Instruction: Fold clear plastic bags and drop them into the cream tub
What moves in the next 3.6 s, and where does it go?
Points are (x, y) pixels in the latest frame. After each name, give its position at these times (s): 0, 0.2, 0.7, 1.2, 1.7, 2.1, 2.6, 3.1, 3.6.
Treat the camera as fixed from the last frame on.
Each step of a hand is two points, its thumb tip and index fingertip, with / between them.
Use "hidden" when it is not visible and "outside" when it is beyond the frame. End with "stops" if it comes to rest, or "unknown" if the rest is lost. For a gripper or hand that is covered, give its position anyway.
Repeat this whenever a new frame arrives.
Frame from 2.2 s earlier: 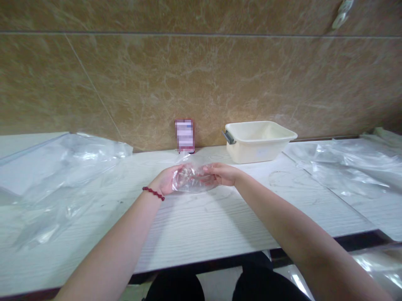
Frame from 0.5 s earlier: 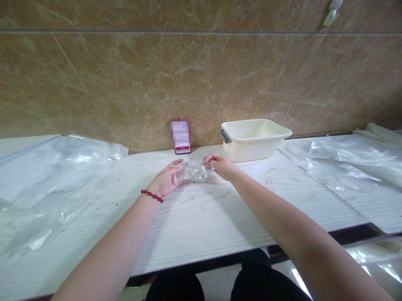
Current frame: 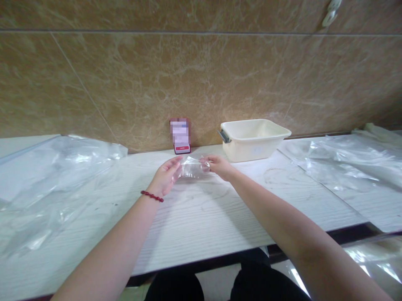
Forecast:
clear plastic bag: (192, 169) (192, 167) (193, 168) (189, 174) (187, 177) (187, 169) (195, 164) (191, 164) (198, 163)
left hand: (182, 165)/(182, 158) (183, 165)/(182, 157) (184, 168)/(184, 161) (186, 171)/(188, 170) (183, 175)/(185, 170) (177, 164)/(177, 156) (185, 164)/(181, 154) (182, 164)/(179, 156) (190, 167)/(189, 160)
right hand: (200, 162)/(200, 162) (199, 170)/(198, 168) (201, 168)/(202, 168) (197, 167)/(193, 164) (192, 179)/(195, 168) (197, 165)/(197, 168) (197, 162)/(198, 164) (199, 161)/(199, 161) (203, 156)/(202, 161)

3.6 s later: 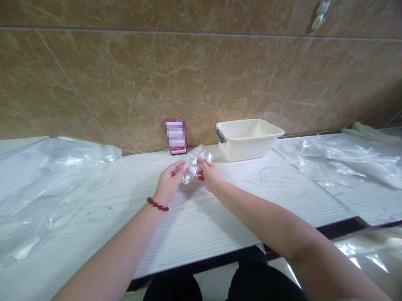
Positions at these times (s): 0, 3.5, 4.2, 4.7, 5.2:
left hand: (185, 168)/(184, 161) (195, 181)/(197, 166) (195, 181)/(199, 170) (196, 181)/(200, 172) (194, 181)/(199, 174)

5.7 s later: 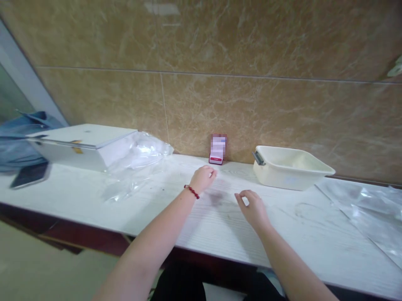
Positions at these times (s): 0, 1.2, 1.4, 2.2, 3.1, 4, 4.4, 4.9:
clear plastic bag: hidden (146, 159) (185, 177) (208, 227) (198, 255) outside (253, 283) (253, 251)
left hand: (216, 172)/(216, 176) (142, 152)/(141, 160) (179, 170)/(176, 181) (201, 222)/(199, 208) (188, 220)/(196, 224) (222, 273)/(212, 223) (237, 261)/(227, 245) (233, 225)/(225, 223)
right hand: (238, 195)/(239, 200) (238, 196)/(239, 201) (233, 199)/(232, 194) (228, 203)/(223, 211) (254, 223)/(235, 212) (260, 281)/(245, 276) (291, 290)/(283, 260) (282, 201)/(278, 200)

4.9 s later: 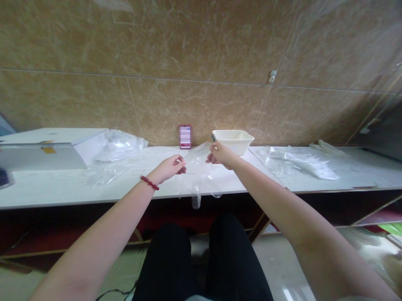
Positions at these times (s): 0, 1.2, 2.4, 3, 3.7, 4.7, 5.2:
clear plastic bag: (199, 173) (186, 149) (193, 160) (189, 160) (179, 159) stops
left hand: (187, 162)/(184, 165) (177, 152)/(181, 152) (193, 156)/(194, 157) (189, 159)/(188, 158) (168, 154)/(168, 155) (174, 158)/(174, 144) (172, 158)/(170, 146)
right hand: (210, 147)/(209, 148) (198, 153)/(196, 155) (198, 152)/(198, 154) (196, 161)/(194, 158) (189, 162)/(186, 160) (175, 156)/(174, 150) (175, 153)/(174, 153)

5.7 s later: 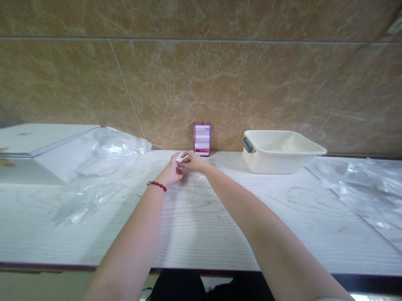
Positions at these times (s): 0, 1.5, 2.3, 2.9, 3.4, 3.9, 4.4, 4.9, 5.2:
clear plastic bag: (190, 176) (191, 180) (191, 180) (195, 179) (201, 190) (213, 228) (213, 219) (210, 197) (209, 189)
left hand: (183, 174)/(180, 153) (182, 180)/(183, 174) (181, 175)/(182, 167) (182, 175)/(184, 170) (192, 176)/(196, 172) (187, 280)/(202, 244) (193, 232)/(199, 233) (196, 192)/(194, 196) (194, 186)/(191, 187)
right hand: (181, 166)/(181, 159) (199, 174)/(195, 176) (198, 177)/(197, 175) (205, 169)/(203, 169) (226, 214)/(223, 213) (253, 274)/(239, 267) (237, 244)/(226, 237) (225, 182)/(226, 183) (228, 178)/(229, 176)

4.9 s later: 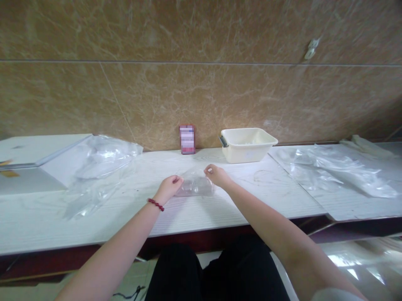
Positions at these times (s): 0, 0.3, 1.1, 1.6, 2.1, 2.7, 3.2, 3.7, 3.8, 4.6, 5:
clear plastic bag: (195, 183) (194, 178) (196, 177) (193, 177) (196, 178) (194, 176) (196, 177) (200, 168) (199, 162) (196, 174) (198, 172)
left hand: (183, 180)/(183, 184) (182, 177)/(180, 178) (183, 172)/(184, 165) (182, 172)/(179, 163) (204, 193)/(204, 181) (204, 194)/(205, 184) (204, 194)/(202, 177) (197, 173)/(200, 174) (194, 164)/(199, 167) (189, 170)/(192, 166) (185, 165)/(189, 160)
right hand: (205, 171)/(206, 172) (208, 168)/(209, 167) (210, 163)/(210, 164) (209, 174)/(207, 166) (211, 173)/(207, 167) (201, 175)/(198, 169) (210, 187)/(207, 184) (207, 163)/(205, 162) (215, 153)/(207, 157) (208, 167)/(204, 165) (210, 167)/(210, 168)

